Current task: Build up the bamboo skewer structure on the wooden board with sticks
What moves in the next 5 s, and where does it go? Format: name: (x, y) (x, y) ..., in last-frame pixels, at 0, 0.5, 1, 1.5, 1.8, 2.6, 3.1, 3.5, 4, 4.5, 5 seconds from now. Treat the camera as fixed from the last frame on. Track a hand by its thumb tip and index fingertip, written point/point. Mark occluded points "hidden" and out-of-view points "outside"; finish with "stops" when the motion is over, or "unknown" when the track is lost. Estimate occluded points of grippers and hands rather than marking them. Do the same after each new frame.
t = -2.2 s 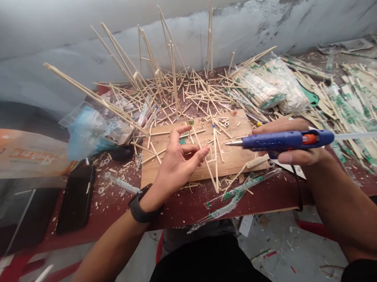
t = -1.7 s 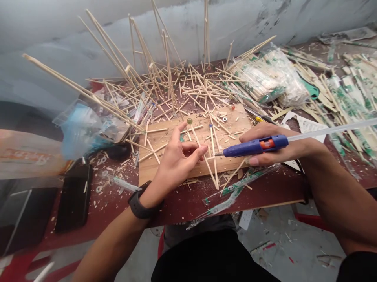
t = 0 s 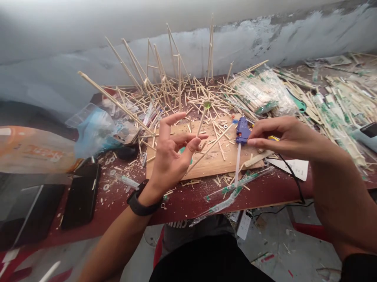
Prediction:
A-shaped bamboo frame with blue and green feet: (205, 143) (213, 148) (218, 148) (219, 150) (218, 150) (218, 148) (219, 147) (220, 148) (220, 148) (219, 151) (222, 156)
left hand: (202, 137)/(187, 117) (211, 140)/(194, 121) (222, 151)/(196, 126) (225, 152)/(200, 127) (220, 150)/(198, 126) (215, 146)/(196, 123) (216, 146)/(195, 122) (215, 145)/(194, 122) (216, 145)/(196, 130) (215, 146)/(197, 133) (205, 151)/(197, 138)
right hand: (247, 143)/(252, 146) (219, 145)/(225, 150) (220, 148)/(228, 151) (221, 146)/(227, 153) (223, 143)/(228, 152) (223, 142)/(229, 153) (223, 145)/(230, 154) (226, 141)/(229, 149) (225, 144)/(228, 148) (225, 144)/(231, 149) (225, 137)/(237, 148)

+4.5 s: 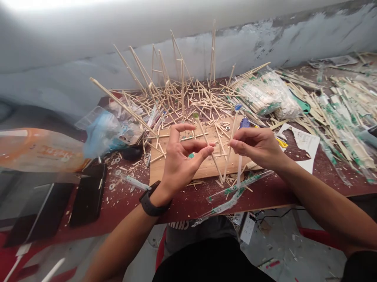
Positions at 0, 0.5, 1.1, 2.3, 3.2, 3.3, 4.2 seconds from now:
A-shaped bamboo frame with blue and green feet: (220, 151) (224, 155) (198, 127) (188, 101) (187, 110) (187, 110) (187, 113)
left hand: (217, 147)/(199, 134) (207, 151)/(199, 139) (190, 136)/(168, 112) (170, 134)/(168, 122) (166, 133)/(164, 126) stops
right hand: (226, 145)/(233, 149) (226, 137)/(238, 148) (225, 123)/(237, 136) (168, 83)/(197, 81) (167, 94)/(196, 91) (168, 93)/(195, 91) (169, 85)/(187, 79)

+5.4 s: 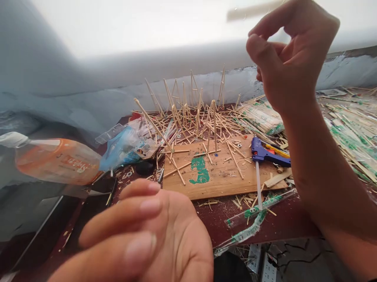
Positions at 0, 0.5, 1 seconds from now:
right hand: (208, 105)/(209, 104) (190, 151)/(194, 164) (212, 62)/(214, 83)

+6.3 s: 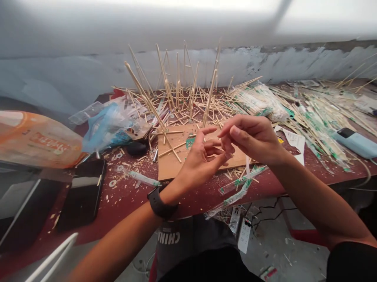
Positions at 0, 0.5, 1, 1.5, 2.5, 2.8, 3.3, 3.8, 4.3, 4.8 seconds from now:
blue hot glue gun: hidden hidden (256, 130) (256, 130) (252, 133) (274, 125) (307, 140) stops
left hand: (237, 157)/(218, 135) (228, 157)/(211, 139) (226, 161)/(211, 136) (236, 180)/(233, 149) (232, 180)/(234, 179) (232, 180)/(235, 179) (232, 181)/(234, 178) (231, 180)/(233, 176) stops
right hand: (229, 130)/(222, 140) (234, 131)/(231, 139) (250, 149)/(248, 152) (230, 180)/(233, 189) (253, 140)/(251, 133) (275, 134)/(272, 128) (303, 148)/(305, 144) (260, 135)/(257, 136) (209, 131)/(209, 136) (206, 130)/(207, 137)

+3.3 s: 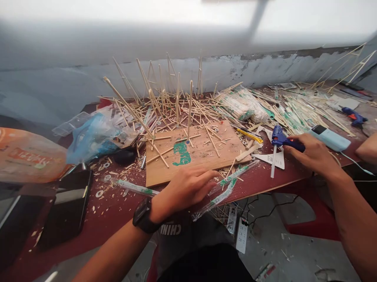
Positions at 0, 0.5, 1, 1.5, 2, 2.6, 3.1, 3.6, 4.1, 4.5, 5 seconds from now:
blue hot glue gun: (282, 139) (277, 140) (268, 141) stops
A-shaped bamboo frame with blue and green feet: (190, 112) (190, 112) (190, 112) (185, 109) (183, 108) stops
single bamboo stick: (212, 141) (212, 141) (212, 141) (212, 141) (212, 141) (212, 141) (212, 141) (219, 141) (227, 124) (212, 157) (218, 151)
left hand: (215, 182)/(218, 180) (214, 181)/(217, 178) (214, 181)/(215, 176) (215, 182)/(216, 177) (215, 182)/(215, 177) (215, 182)/(215, 177) (215, 182)/(216, 177) (214, 181)/(215, 177) (213, 179)/(214, 176) (199, 160)/(200, 151) (190, 155)/(188, 145)
right hand: (281, 146)/(284, 143) (239, 137)/(237, 138) (196, 136)/(196, 140) (193, 135)/(195, 141) (192, 132)/(193, 139) (189, 131)/(192, 137) (198, 128)/(202, 134) (216, 136)/(219, 141) (230, 124)/(234, 130) (230, 157)/(240, 163) (244, 150)/(243, 151)

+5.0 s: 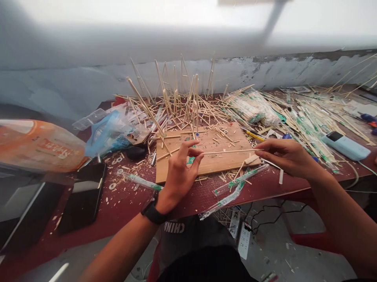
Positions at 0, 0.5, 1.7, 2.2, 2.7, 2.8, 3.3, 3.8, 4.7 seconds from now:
single bamboo stick: (230, 152) (239, 152) (238, 151) (230, 148) (233, 147) (234, 146) (235, 147) (235, 145) (240, 206)
plastic-wrapped bamboo chopsticks: hidden hidden hidden hidden hidden hidden hidden (260, 94) (261, 155)
left hand: (200, 155)/(200, 144) (200, 154)/(202, 145) (210, 161)/(216, 154) (209, 159)/(215, 153) (209, 159)/(215, 153) (208, 159)/(214, 153) (209, 159)/(216, 152) (207, 158)/(214, 152) (223, 175)/(222, 159)
right hand: (255, 153)/(254, 153) (260, 153)/(259, 157) (249, 143)/(246, 145) (261, 107)/(259, 108) unknown

